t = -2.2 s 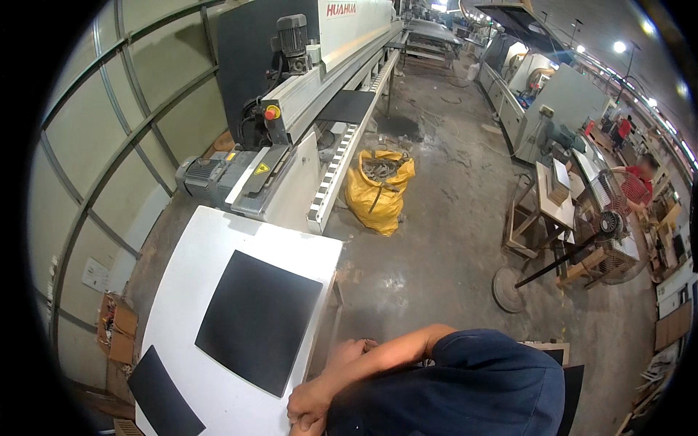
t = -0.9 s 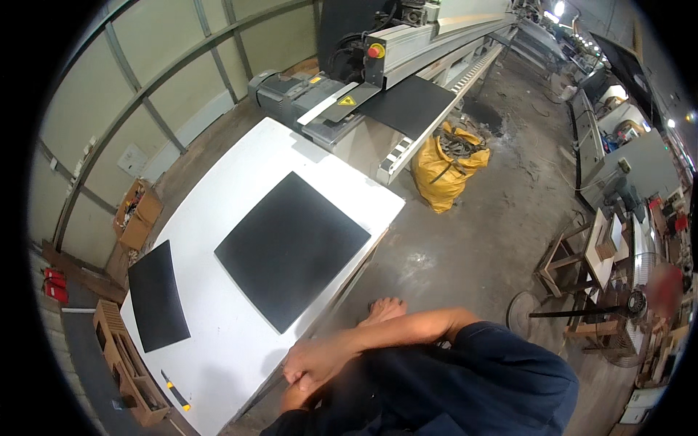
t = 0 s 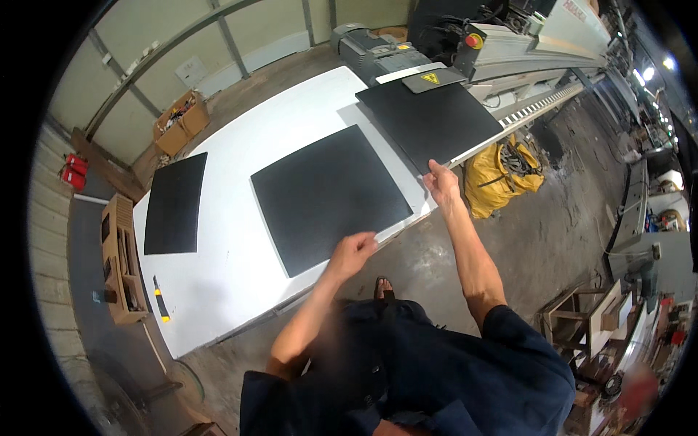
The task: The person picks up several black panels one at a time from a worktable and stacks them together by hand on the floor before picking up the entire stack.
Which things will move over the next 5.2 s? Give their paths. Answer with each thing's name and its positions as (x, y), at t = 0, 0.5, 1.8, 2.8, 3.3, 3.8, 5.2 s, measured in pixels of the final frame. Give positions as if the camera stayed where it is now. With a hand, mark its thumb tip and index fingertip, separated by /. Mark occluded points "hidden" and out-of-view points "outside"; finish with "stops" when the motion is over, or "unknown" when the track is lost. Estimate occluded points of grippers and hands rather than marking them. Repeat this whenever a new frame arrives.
black square panel: (432, 119) (359, 176) (330, 197) stops
left hand: (376, 244)/(373, 234) (322, 217)/(315, 217) (296, 276)/(283, 254) (295, 278)/(284, 257) (294, 277)/(283, 257) (289, 263)/(272, 247) (277, 273)/(262, 263)
right hand: (431, 161)/(433, 166) (423, 197)/(419, 199) (409, 219)/(412, 201) (408, 221)/(411, 205) (406, 221)/(408, 204) (407, 208)/(411, 201) (414, 211)/(412, 205)

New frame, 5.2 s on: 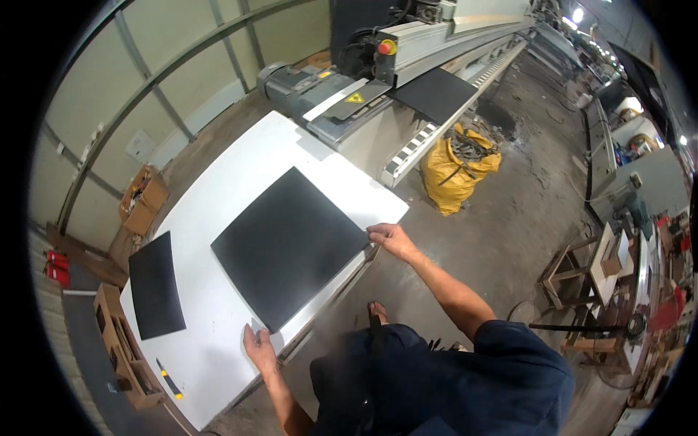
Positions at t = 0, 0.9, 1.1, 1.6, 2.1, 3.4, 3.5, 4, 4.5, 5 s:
black square panel: (434, 95) (386, 126) (373, 133) (328, 196) (278, 248) (280, 251) (280, 252) (280, 254) (281, 252) (288, 248)
left hand: (263, 331)/(247, 325) (265, 321)/(249, 313) (280, 302)/(268, 292) (313, 247)/(312, 244) (257, 298)/(257, 294) (276, 329)/(259, 312) (276, 330)/(259, 311) (275, 330)/(260, 312) (267, 317)/(248, 310) (262, 314)/(248, 307)
right hand: (372, 236)/(369, 231) (392, 169)/(388, 177) (386, 168)/(383, 177) (344, 242)/(342, 246) (347, 239)/(353, 245) (370, 244)/(372, 231) (369, 244)/(372, 231) (369, 244)/(376, 234) (359, 234)/(364, 225) (358, 232)/(358, 226)

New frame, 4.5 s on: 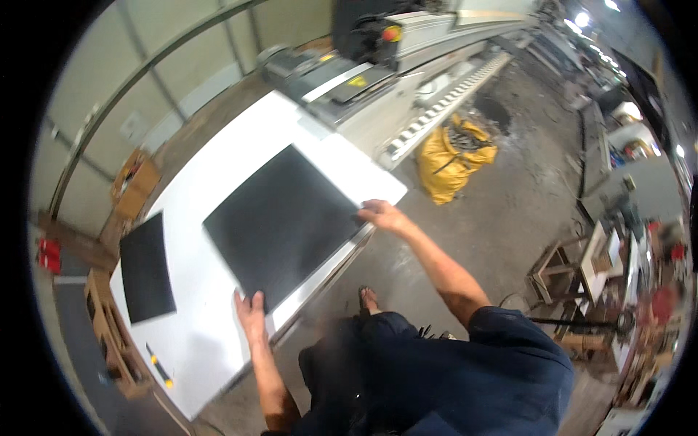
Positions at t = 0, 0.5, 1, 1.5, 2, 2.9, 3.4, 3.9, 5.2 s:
black square panel: hidden (526, 51) (526, 51) (526, 51) (526, 51) (526, 51) (526, 51) (526, 51) (374, 126)
left hand: (262, 295)/(243, 287) (257, 292)/(242, 284) (256, 292)/(243, 286) (257, 292)/(245, 284) (259, 292)/(245, 286) (257, 290)/(245, 283) (256, 292)/(247, 285) (258, 292)/(245, 285) (310, 259)/(305, 248)
right hand: (362, 214)/(366, 207) (360, 213)/(360, 207) (361, 213)/(361, 208) (361, 213)/(361, 207) (363, 212)/(363, 210) (362, 212)/(360, 207) (361, 213)/(360, 209) (363, 212)/(363, 209) (384, 153)/(386, 161)

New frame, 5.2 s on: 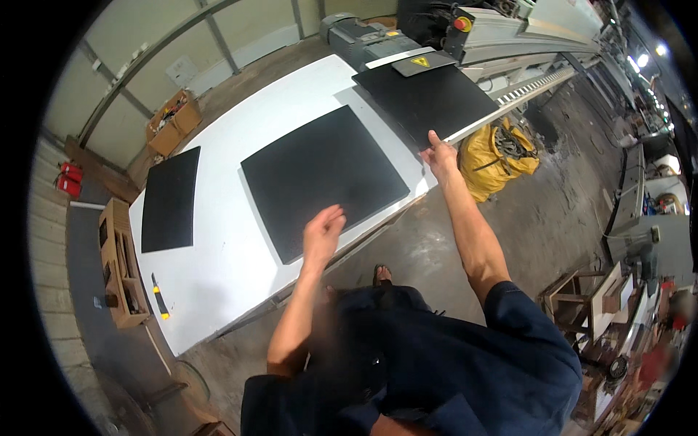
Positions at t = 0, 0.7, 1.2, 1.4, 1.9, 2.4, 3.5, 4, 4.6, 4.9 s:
black square panel: (323, 181) (323, 181) hidden hidden hidden hidden hidden hidden hidden (276, 174)
black square panel: (428, 101) (337, 164) (293, 185) (316, 166) (338, 151) (329, 151) (279, 138) (307, 199) (261, 142) (169, 120)
left hand: (341, 218)/(338, 207) (309, 199)/(301, 196) (278, 236)/(268, 228) (294, 260)/(272, 238) (290, 263)/(274, 243) (292, 262)/(275, 240) (269, 206)/(266, 204) (283, 258)/(279, 240) (254, 239)/(251, 215) (223, 241)/(211, 221)
right hand: (430, 133)/(430, 141) (424, 169)/(420, 174) (403, 195)/(409, 200) (414, 197)/(417, 180) (409, 195)/(409, 186) (407, 198)/(409, 187) (378, 153)/(388, 165) (410, 231)/(422, 248) (401, 211)/(402, 210) (369, 187)/(373, 164)

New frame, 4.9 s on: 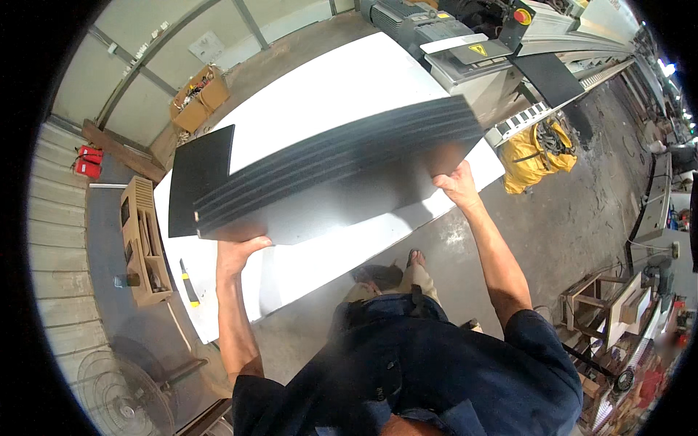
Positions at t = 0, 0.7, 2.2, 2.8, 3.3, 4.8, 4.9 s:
black square panel: (333, 159) (343, 168) (310, 184) (305, 183) (293, 202) (278, 213) (277, 216)
black square panel: (335, 168) (328, 182) (278, 210) (269, 211) (249, 235) (241, 246) (240, 248)
black square panel: (344, 194) (339, 201) (301, 223) (295, 224) (270, 244) (263, 258) (261, 258)
black square panel: (328, 145) (338, 154) (306, 170) (300, 169) (292, 184) (277, 193) (277, 192)
left hand: (271, 241)/(255, 217) (279, 247)/(269, 223) (238, 251)/(211, 213) (220, 250)/(205, 217) (213, 260)/(205, 229) (206, 269)/(194, 246) (202, 271)/(191, 248)
right hand: (435, 185)/(434, 159) (440, 180)/(442, 168) (479, 142)/(471, 128) (477, 143)/(478, 141) (451, 173)/(471, 154) (434, 164)/(411, 135) (431, 165)/(407, 135)

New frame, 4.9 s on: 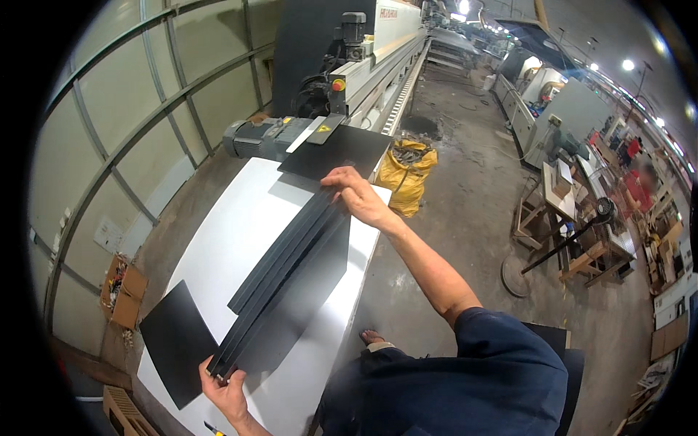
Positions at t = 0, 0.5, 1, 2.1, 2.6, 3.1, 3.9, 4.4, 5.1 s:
black square panel: (281, 272) (271, 276) (263, 283) (272, 294) (273, 293) (282, 288) (285, 248) (306, 257) (312, 333)
black square panel: (275, 289) (252, 314) (249, 308) (204, 430) (161, 371) (200, 383) (192, 356) hidden hidden
black square panel: (290, 299) (268, 328) (265, 331) (229, 426) (152, 372) (171, 343) (178, 338) stops
black square panel: (274, 255) (265, 266) (253, 280) (260, 261) (266, 269) (274, 283) (277, 243) (295, 252) (300, 324)
black square panel: (338, 153) (338, 153) (338, 153) (338, 153) (338, 153) (338, 153) (338, 153) (338, 153) (335, 187)
left hand: (241, 368)/(218, 358) (198, 429)/(182, 421) (221, 408)/(189, 392) outside/(204, 434) (127, 388)/(116, 383) (130, 351)/(127, 352) (264, 312)/(235, 289) (264, 323)/(235, 324) (265, 385)/(236, 376)
right hand: (348, 190)/(326, 183) (338, 198)/(323, 188) (286, 294)/(278, 246) (279, 271)/(278, 224) (280, 276)/(283, 230) (295, 287)/(293, 242) (283, 270)/(267, 231) (365, 184)/(360, 163) (364, 220)/(347, 213)

